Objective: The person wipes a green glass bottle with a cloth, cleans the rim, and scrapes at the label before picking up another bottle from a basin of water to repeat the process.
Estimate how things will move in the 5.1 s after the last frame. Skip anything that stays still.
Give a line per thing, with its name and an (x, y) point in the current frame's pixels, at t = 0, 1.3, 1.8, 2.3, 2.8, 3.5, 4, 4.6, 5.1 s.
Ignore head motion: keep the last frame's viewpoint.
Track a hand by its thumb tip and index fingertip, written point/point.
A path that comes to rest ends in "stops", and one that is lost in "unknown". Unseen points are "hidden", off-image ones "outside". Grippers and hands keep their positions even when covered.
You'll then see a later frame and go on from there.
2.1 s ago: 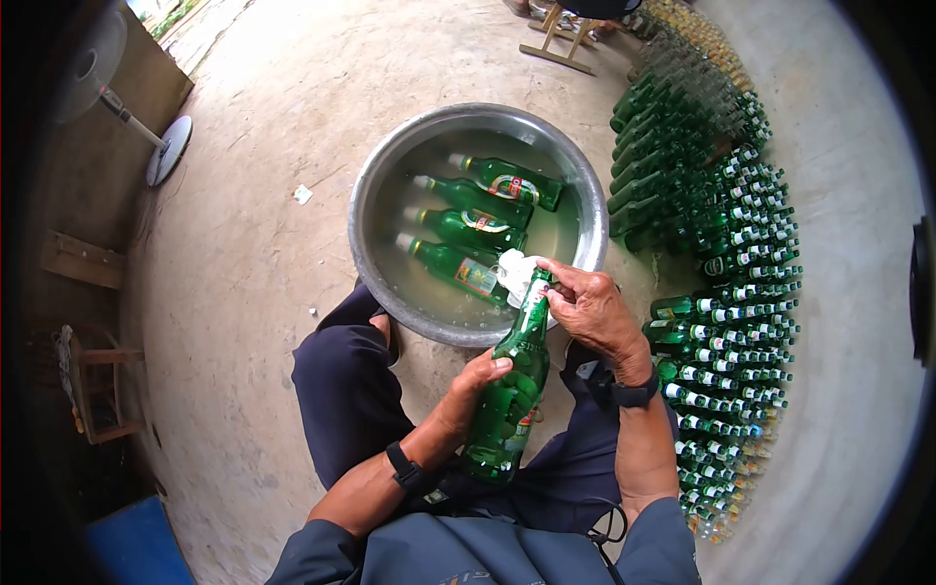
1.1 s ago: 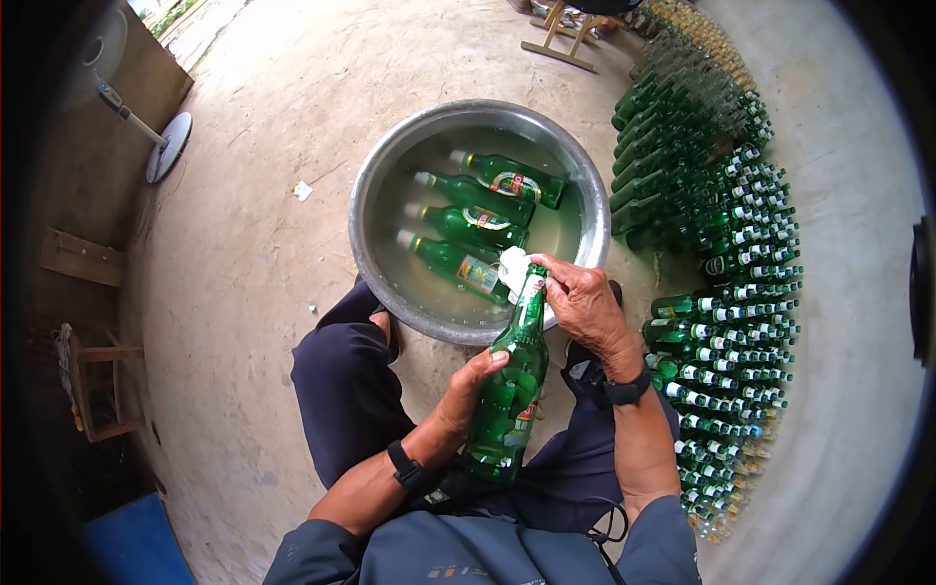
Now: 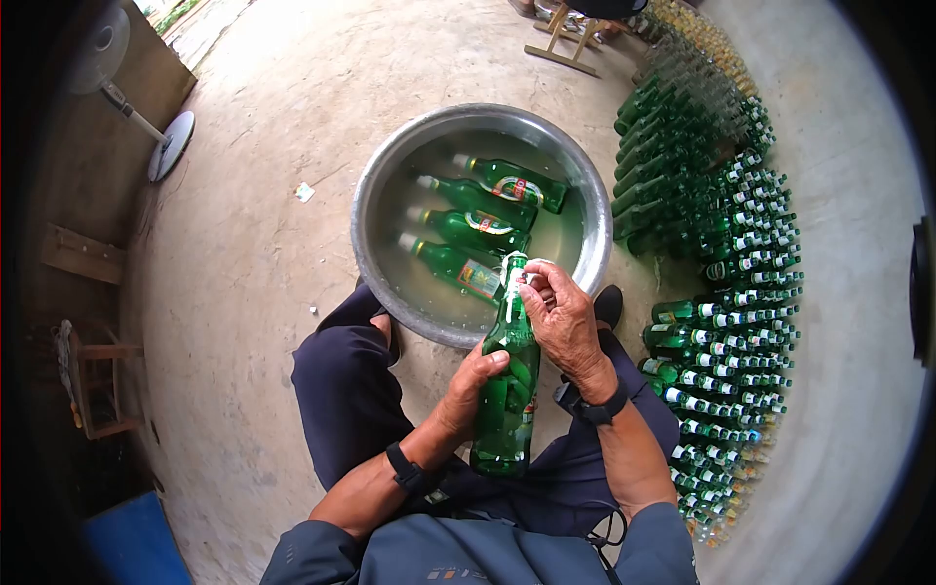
green glass beer bottle: (507, 377) (514, 381) (520, 383) (516, 391) (504, 403) (483, 401) (473, 397) (455, 394) (445, 369)
left hand: (500, 349)/(521, 344) (512, 360)/(523, 342) (535, 373)/(524, 345) (537, 387)/(514, 354) (522, 394)/(500, 365) (494, 381)/(482, 356) (478, 377)/(472, 354) (459, 373)/(455, 357) (440, 348)/(442, 338)
right hand: (520, 289)/(527, 267) (525, 281)/(531, 274) (533, 282)/(537, 282) (527, 289)/(530, 290) (509, 310)/(515, 312) (500, 301)/(498, 304) (467, 362)/(467, 326) (476, 355)/(470, 331) (483, 374)/(485, 375)

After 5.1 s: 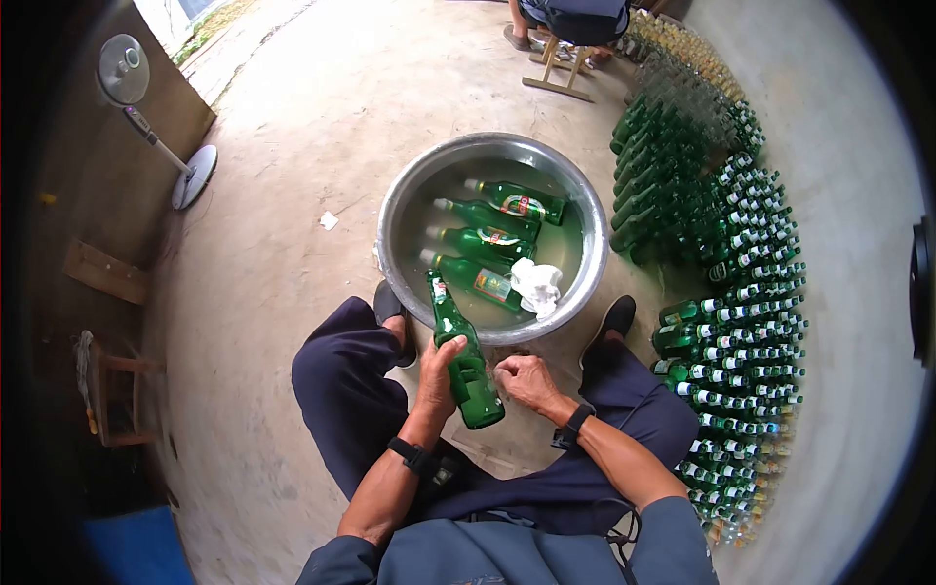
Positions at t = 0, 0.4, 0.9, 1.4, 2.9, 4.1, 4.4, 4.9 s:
green glass beer bottle: (464, 357) (467, 340) (467, 337) (469, 341) (472, 358) (519, 372) (519, 362) (511, 363)
left hand: (459, 336)/(461, 331) (462, 319)/(464, 315) (463, 318)/(464, 315) (464, 318)/(463, 315) (468, 334)/(472, 332) (516, 389)/(510, 372) (505, 392)/(489, 370) (472, 308)/(467, 298)
right hand: (498, 367)/(501, 369) (475, 350)/(469, 353) (496, 370)/(495, 359) (626, 342)/(617, 322) (527, 321)/(519, 325) (544, 301)/(529, 300) (566, 284)/(549, 285) (566, 288)/(549, 288)

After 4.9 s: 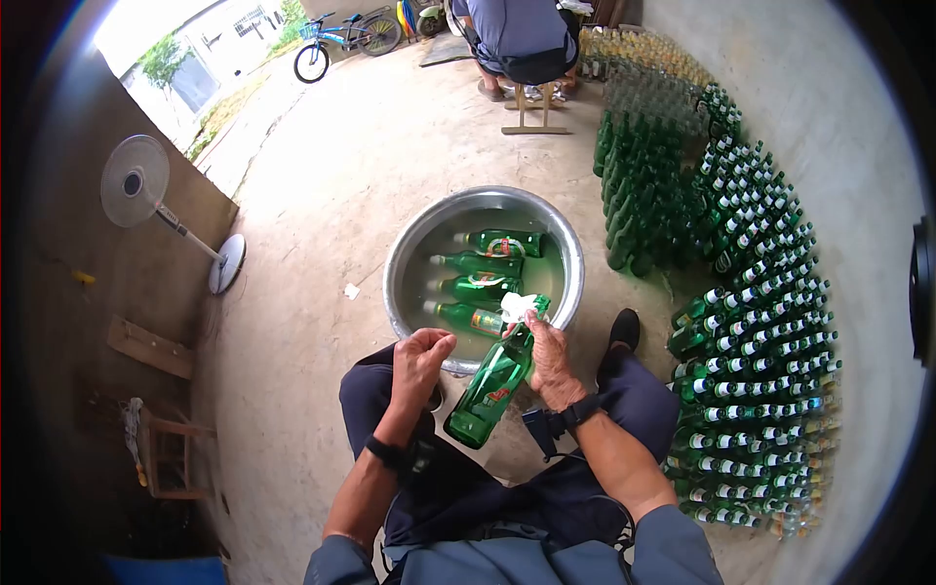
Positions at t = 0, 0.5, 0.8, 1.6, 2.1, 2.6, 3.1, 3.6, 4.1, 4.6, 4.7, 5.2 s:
green glass beer bottle: (493, 380) (495, 383) (496, 383) (472, 382) (466, 388) (467, 390) (467, 389) (469, 388) (475, 389) (478, 387) stops
left hand: (447, 336)/(446, 330) (454, 329)/(459, 337) (470, 383)/(474, 372) (464, 427)/(443, 396) (436, 429)/(434, 406) (437, 432)/(438, 412) (450, 435)/(438, 410) (458, 436)/(441, 408) (465, 438)/(448, 407) (471, 437)/(452, 405) (474, 437)/(454, 406) (479, 438)/(457, 405)
right hand: (529, 307)/(518, 310) (523, 312)/(513, 318) (524, 312)/(514, 318) (490, 328)/(489, 317) (506, 315)/(493, 318) (509, 316)/(512, 293) (513, 324)/(510, 298) (508, 321)/(509, 294) (511, 319)/(511, 292) stops

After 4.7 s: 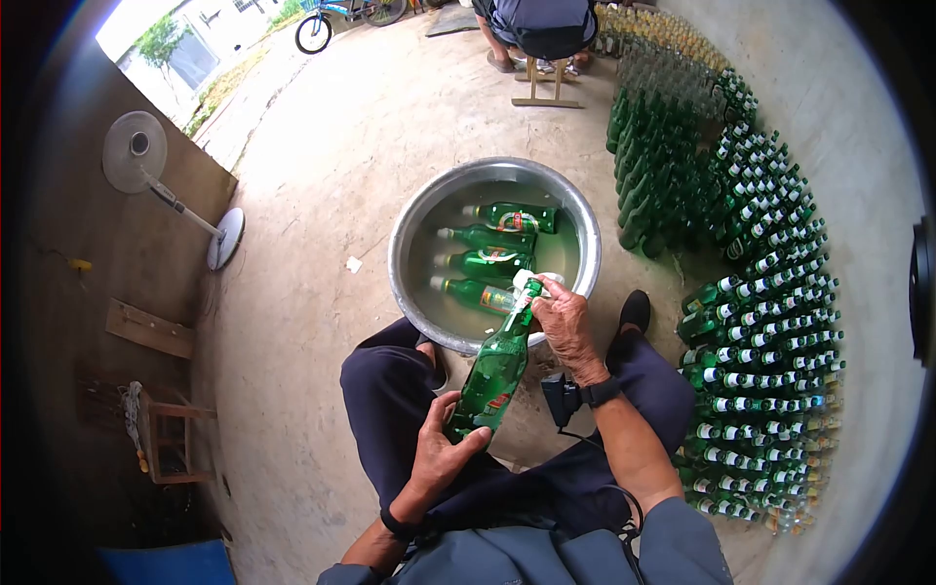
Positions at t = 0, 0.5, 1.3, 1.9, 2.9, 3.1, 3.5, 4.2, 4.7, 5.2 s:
green glass beer bottle: (494, 371) (496, 371) (498, 374) (503, 375) (506, 383) (510, 385) (501, 380) (506, 364) (512, 364) (516, 361)
left hand: (487, 427)/(465, 393) (493, 428)/(468, 392) (491, 428)/(477, 397) (501, 432)/(481, 397) (490, 417)/(504, 397) (486, 407)/(513, 395) (495, 393)/(510, 384) (506, 377)/(517, 357) (520, 378)/(517, 350) (528, 379)/(516, 348)
right hand: (528, 297)/(530, 271) (533, 295)/(530, 268) (530, 293)/(528, 272) (533, 296)/(527, 275) (517, 298)/(517, 280) (514, 300)/(506, 283) (507, 302)/(500, 287) (524, 291)/(511, 279) (522, 296)/(519, 292) (523, 297)/(526, 290)

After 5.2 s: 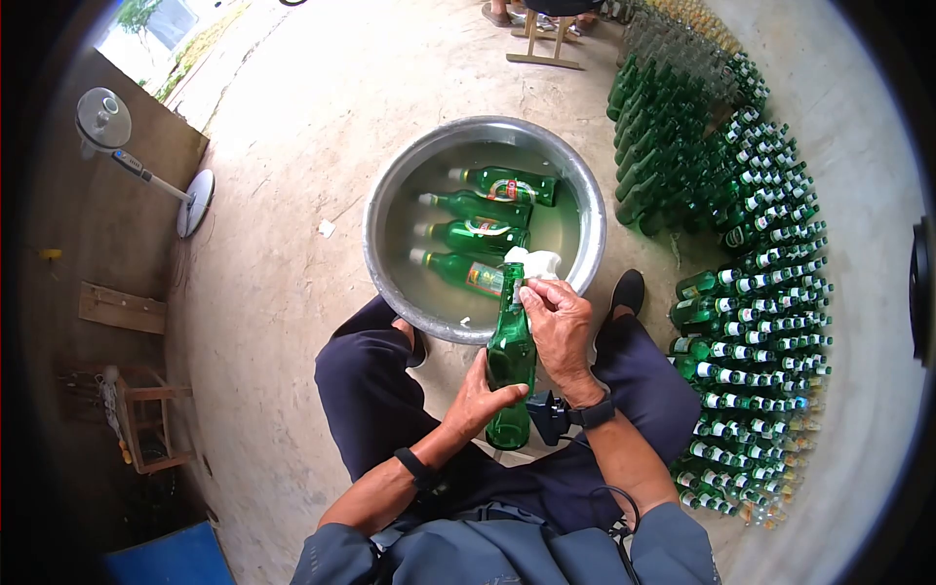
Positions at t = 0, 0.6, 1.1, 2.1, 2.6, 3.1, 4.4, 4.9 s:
right hand: (523, 289)/(526, 280) (522, 288)/(521, 285) (518, 289)/(518, 287) (514, 289)/(513, 290) stops

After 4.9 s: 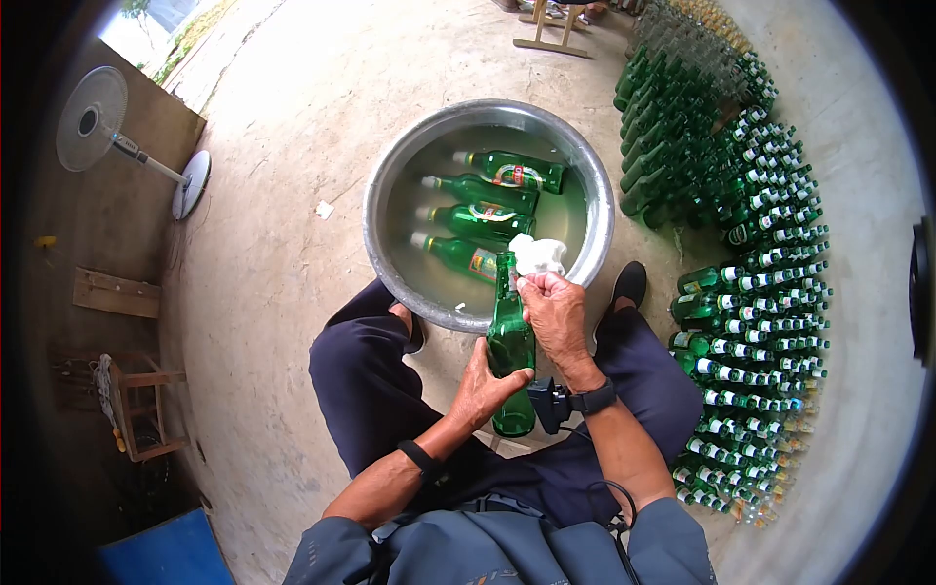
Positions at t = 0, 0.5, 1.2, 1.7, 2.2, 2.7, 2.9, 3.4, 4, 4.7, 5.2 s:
right hand: (519, 278)/(516, 281) (518, 279)/(516, 282) (508, 276)/(511, 279) (515, 273)/(525, 288) (523, 273)/(534, 286) (520, 271)/(530, 286) (522, 271)/(532, 287) (519, 272)/(531, 288) (521, 272)/(518, 281) (526, 268)/(523, 273) (521, 276)/(529, 286)

